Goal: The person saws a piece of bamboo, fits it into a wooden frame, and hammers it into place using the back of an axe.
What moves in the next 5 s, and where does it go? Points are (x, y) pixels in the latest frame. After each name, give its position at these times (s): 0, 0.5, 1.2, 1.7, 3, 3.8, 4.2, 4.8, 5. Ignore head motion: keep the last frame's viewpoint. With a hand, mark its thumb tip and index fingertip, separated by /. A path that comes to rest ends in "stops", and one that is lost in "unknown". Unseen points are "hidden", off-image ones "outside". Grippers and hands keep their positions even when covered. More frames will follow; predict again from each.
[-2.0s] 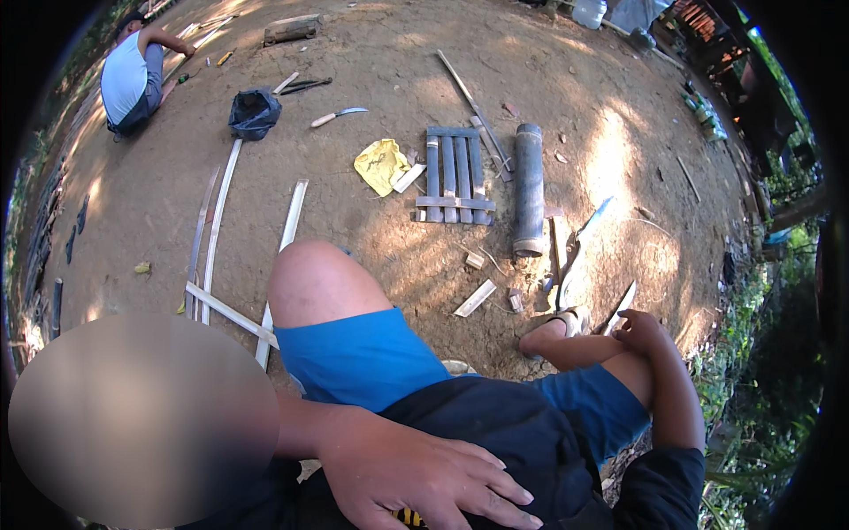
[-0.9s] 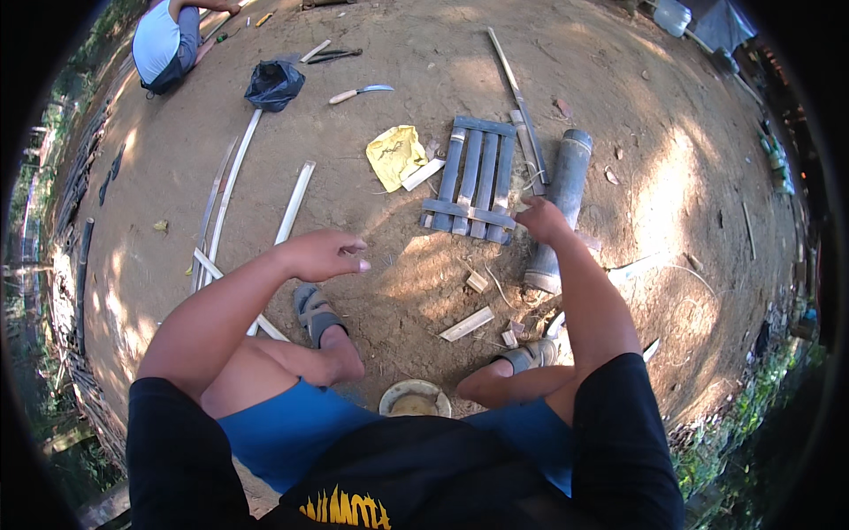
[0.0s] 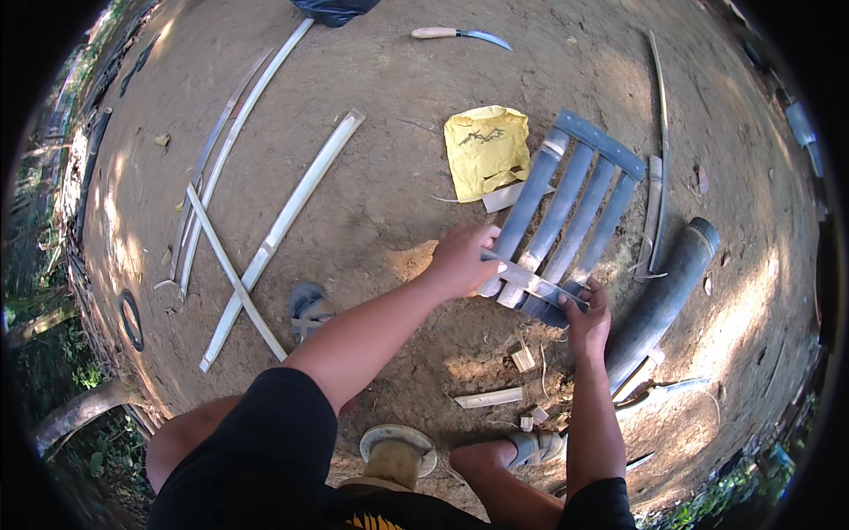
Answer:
slatted bamboo frame: (566, 216) (402, 192) (413, 190) (465, 192) (439, 172) stops
short bamboo crosspiece: (533, 282) (408, 255) (420, 255) (470, 256) (444, 228) stops
left hand: (498, 268)/(493, 234) (374, 255)/(365, 233) (385, 256)/(373, 228) (434, 255)/(420, 228) (407, 227)/(389, 198) unknown
right hand: (560, 295)/(584, 278) (443, 255)/(468, 226) (457, 253)/(481, 223) (505, 256)/(528, 230) (479, 228)/(507, 201) (480, 227)/(505, 210) (507, 233)/(537, 208) (595, 451)/(607, 440) (585, 440)/(596, 428)

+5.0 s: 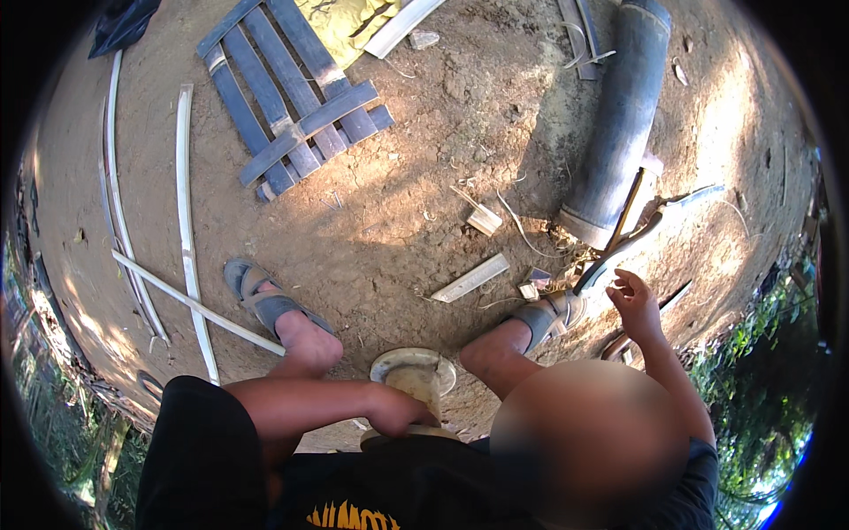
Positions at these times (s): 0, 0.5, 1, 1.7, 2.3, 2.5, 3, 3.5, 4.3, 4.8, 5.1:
wooden-handled axe: (634, 199) (634, 199) (634, 199) (634, 199) (652, 199) (688, 224) (487, 157) (488, 192) stops
left hand: (407, 441)/(437, 431) (418, 444)/(411, 449) (389, 381)/(396, 361) (400, 340)/(389, 323) (372, 343)/(362, 328) (384, 334)/(375, 319) (368, 253)/(364, 246) (314, 222)/(312, 220) (346, 200)/(342, 193) (347, 213)/(343, 198) (360, 216)/(362, 203)
right hand: (609, 290)/(617, 272) (607, 302)/(615, 288) (635, 327)/(646, 314) (592, 226)/(634, 197) (631, 223)/(625, 213) (656, 248)/(648, 228) (522, 227)/(524, 204) (488, 237)/(489, 241) (485, 237)/(484, 239) stops

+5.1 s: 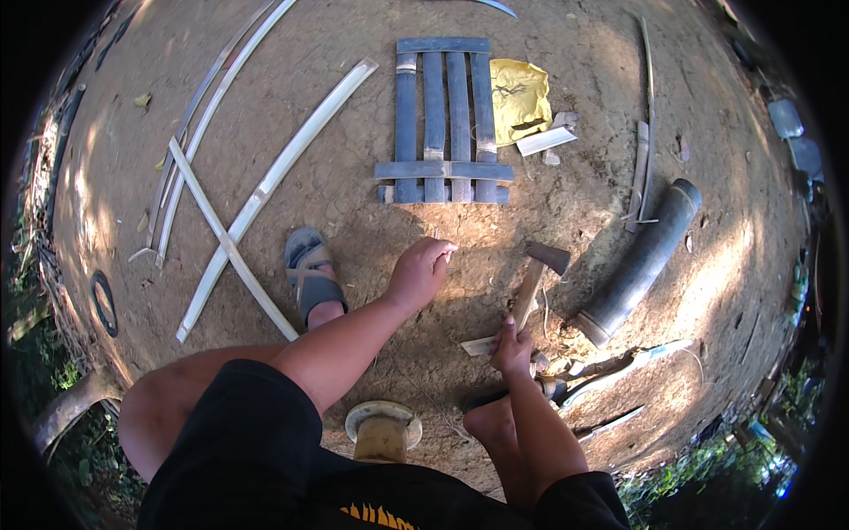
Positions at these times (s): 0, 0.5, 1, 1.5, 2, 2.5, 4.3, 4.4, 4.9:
wooden-handled axe: (532, 281) (528, 283) (528, 287) (529, 287) (529, 287) (522, 273) (516, 214) stops
left hand: (444, 256)/(449, 247) (487, 168)/(481, 161) (484, 169)/(480, 164) (483, 167)/(479, 162) (483, 171)/(482, 168) stops
right hand: (509, 316)/(504, 321) (506, 317)/(500, 324) (505, 321)/(498, 331) (505, 321)/(498, 331) (505, 321)/(499, 330) (496, 316)/(499, 313) (503, 270)/(523, 241) (503, 270)/(522, 241) (513, 270)/(532, 241)

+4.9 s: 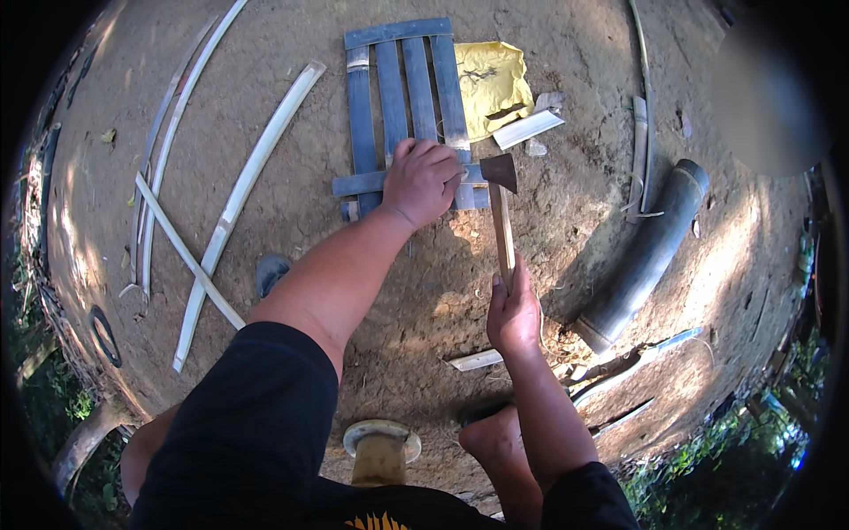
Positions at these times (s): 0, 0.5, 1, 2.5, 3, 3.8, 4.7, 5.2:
wooden-handled axe: (500, 212) (493, 211) (517, 217) (501, 232) (504, 225) (516, 234) (490, 216) (526, 217)
left hand: (456, 176)/(454, 173) (456, 176)/(454, 173) (455, 176)/(452, 174) (425, 191)/(450, 170) stops
right hand: (498, 280)/(517, 246) (490, 280)/(510, 247) (497, 280)/(518, 246) (492, 297)/(510, 268) (495, 289)/(514, 260) (502, 298)/(520, 273) (485, 283)/(505, 253) (495, 283)/(521, 250)

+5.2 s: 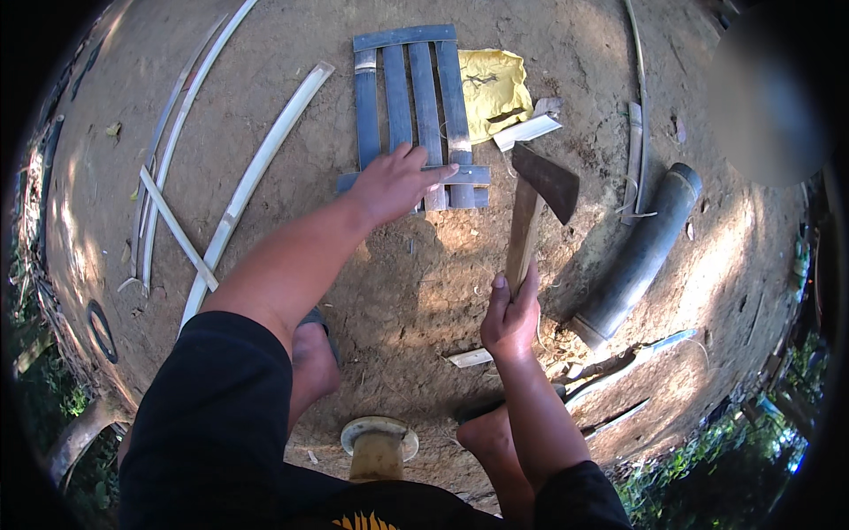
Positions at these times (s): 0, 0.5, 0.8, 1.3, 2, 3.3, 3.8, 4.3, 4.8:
wooden-handled axe: (528, 217) (528, 228) (520, 224) (514, 245) (513, 249) (506, 226) (505, 227) (522, 241) (496, 224)
left hand: (431, 189)/(454, 170) (433, 190)/(456, 172) (431, 190)/(455, 171) (434, 184)/(455, 169) (436, 171)/(456, 154) (468, 132)/(468, 107) (461, 136)/(466, 109) stops
right hand: (497, 280)/(523, 249) (499, 276)/(524, 245) (499, 279)/(527, 250) (500, 300)/(520, 274) (495, 304)/(515, 278) (496, 293)/(517, 258) (500, 295)/(518, 261) (497, 291)/(519, 259) (492, 288)/(511, 254)

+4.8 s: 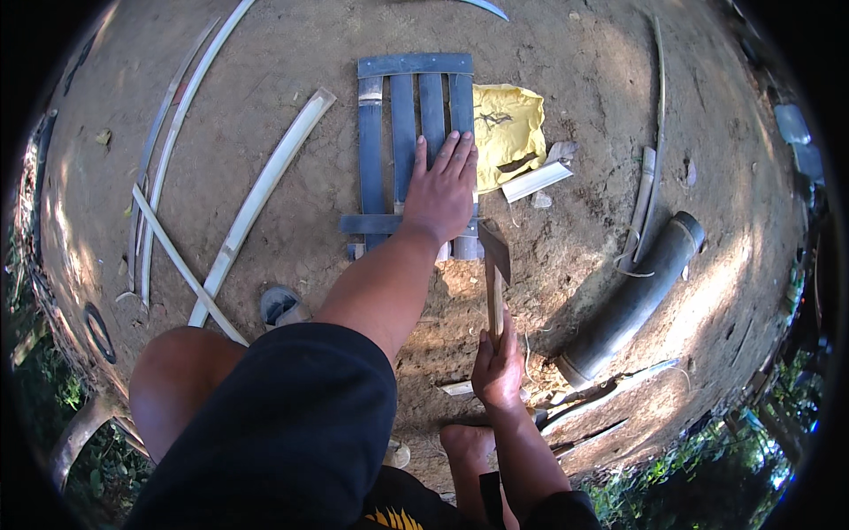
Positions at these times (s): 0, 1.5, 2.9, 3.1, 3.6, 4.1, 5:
short bamboo crosspiece: (409, 224) (409, 224) (411, 219) (412, 218) (416, 217) (425, 218) (432, 212)
wooden-handled axe: (495, 278) (555, 328) stops
dark bamboo slat: (655, 207) (655, 207) (505, 217) (500, 218) (501, 219) (504, 218) hidden
left hand: (466, 178)/(472, 146) (456, 174)/(463, 142) (454, 182)/(469, 181) (456, 183)/(465, 180) (459, 182)/(468, 180) (456, 180)/(465, 147) (409, 231)/(411, 202)
right hand: (485, 333)/(507, 304) (603, 244)/(625, 231) (532, 235)/(523, 207) (530, 234)/(517, 205) (506, 231)/(498, 199) (523, 244)/(537, 209) (492, 236)/(501, 205)

